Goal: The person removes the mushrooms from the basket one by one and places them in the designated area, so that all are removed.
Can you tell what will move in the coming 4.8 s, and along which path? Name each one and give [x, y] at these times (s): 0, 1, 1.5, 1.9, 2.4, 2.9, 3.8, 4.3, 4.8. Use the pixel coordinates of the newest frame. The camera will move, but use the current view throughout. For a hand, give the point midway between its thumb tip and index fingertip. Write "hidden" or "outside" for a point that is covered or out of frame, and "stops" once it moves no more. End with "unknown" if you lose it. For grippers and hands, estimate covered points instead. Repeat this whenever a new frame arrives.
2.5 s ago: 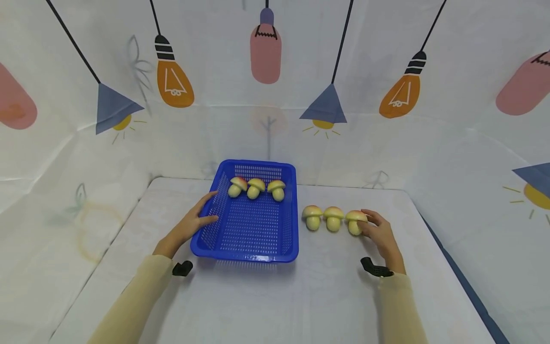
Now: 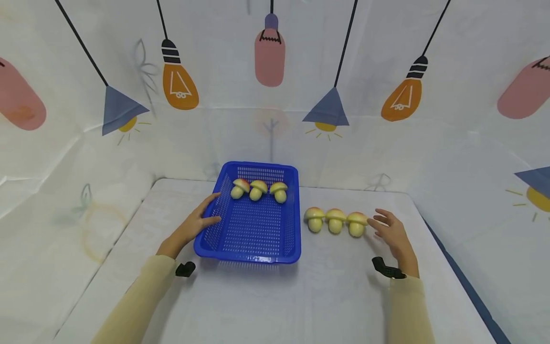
right hand: [376, 215] [327, 195] [292, 180] [272, 175] [259, 175] [259, 180] [257, 185] [257, 185] [256, 191]

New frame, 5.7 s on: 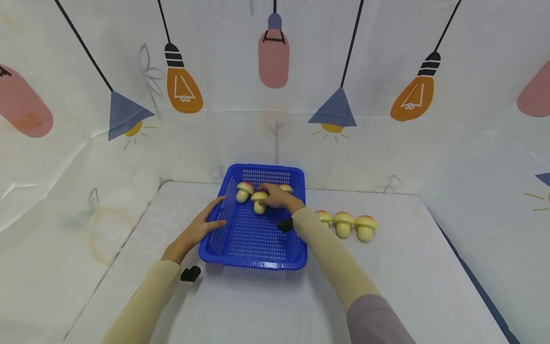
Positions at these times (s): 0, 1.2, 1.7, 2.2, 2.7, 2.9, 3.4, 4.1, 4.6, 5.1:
yellow toy mushroom with reddish cap: [260, 202] [259, 201] [262, 195] [276, 199] [294, 201] [300, 203] [331, 206] [374, 212] [399, 223] [392, 228]
right hand: [258, 197] [259, 198] [262, 190] [277, 194] [298, 196] [304, 199] [337, 203] [381, 210] [407, 221] [400, 226]

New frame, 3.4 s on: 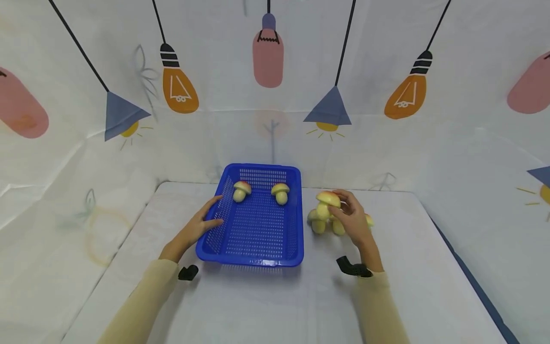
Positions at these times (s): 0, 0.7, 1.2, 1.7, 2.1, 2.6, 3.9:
yellow toy mushroom with reddish cap: [327, 204] [369, 209] [394, 220] [387, 225] [383, 228] [378, 228] [372, 225]
right hand: [332, 201] [376, 207] [402, 218] [395, 223] [391, 224] [387, 223] [380, 220]

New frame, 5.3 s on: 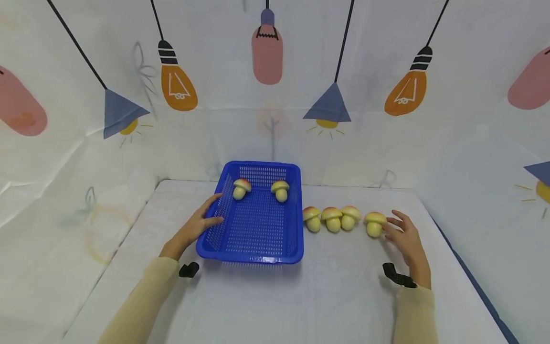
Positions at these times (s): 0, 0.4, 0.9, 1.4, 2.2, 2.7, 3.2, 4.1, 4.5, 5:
yellow toy mushroom with reddish cap: [280, 190] [280, 190] [280, 190] [280, 190] [280, 190] [280, 190] [280, 190] [280, 190] [279, 195] [267, 197]
right hand: [393, 219] [393, 224] [388, 221] [399, 215] [393, 202] [345, 180] [307, 168] [269, 175] [269, 183] [263, 192]

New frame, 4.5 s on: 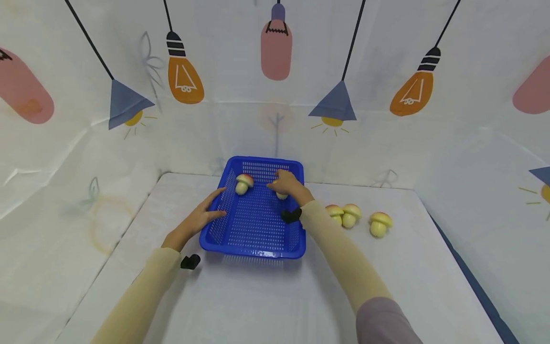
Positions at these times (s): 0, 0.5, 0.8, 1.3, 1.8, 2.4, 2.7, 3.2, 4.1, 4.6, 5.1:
yellow toy mushroom with reddish cap: [282, 191] [270, 193] [263, 194] [262, 195] [256, 196] [257, 190] [264, 191] [276, 194] [325, 207] [363, 209] [400, 216]
right hand: [272, 179] [266, 189] [263, 189] [260, 192] [255, 192] [256, 185] [262, 185] [275, 189] [326, 201] [367, 204] [406, 211]

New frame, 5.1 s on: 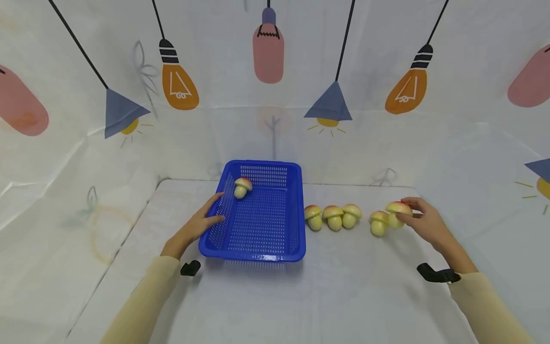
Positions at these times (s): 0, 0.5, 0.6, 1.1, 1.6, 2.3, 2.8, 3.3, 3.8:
yellow toy mushroom with reddish cap: [398, 214] [409, 221] [409, 224] [399, 231] [394, 225] [391, 221] [391, 220] [394, 220] [389, 221]
right hand: [404, 209] [414, 217] [413, 220] [405, 225] [401, 218] [399, 214] [400, 213] [403, 214] [399, 216]

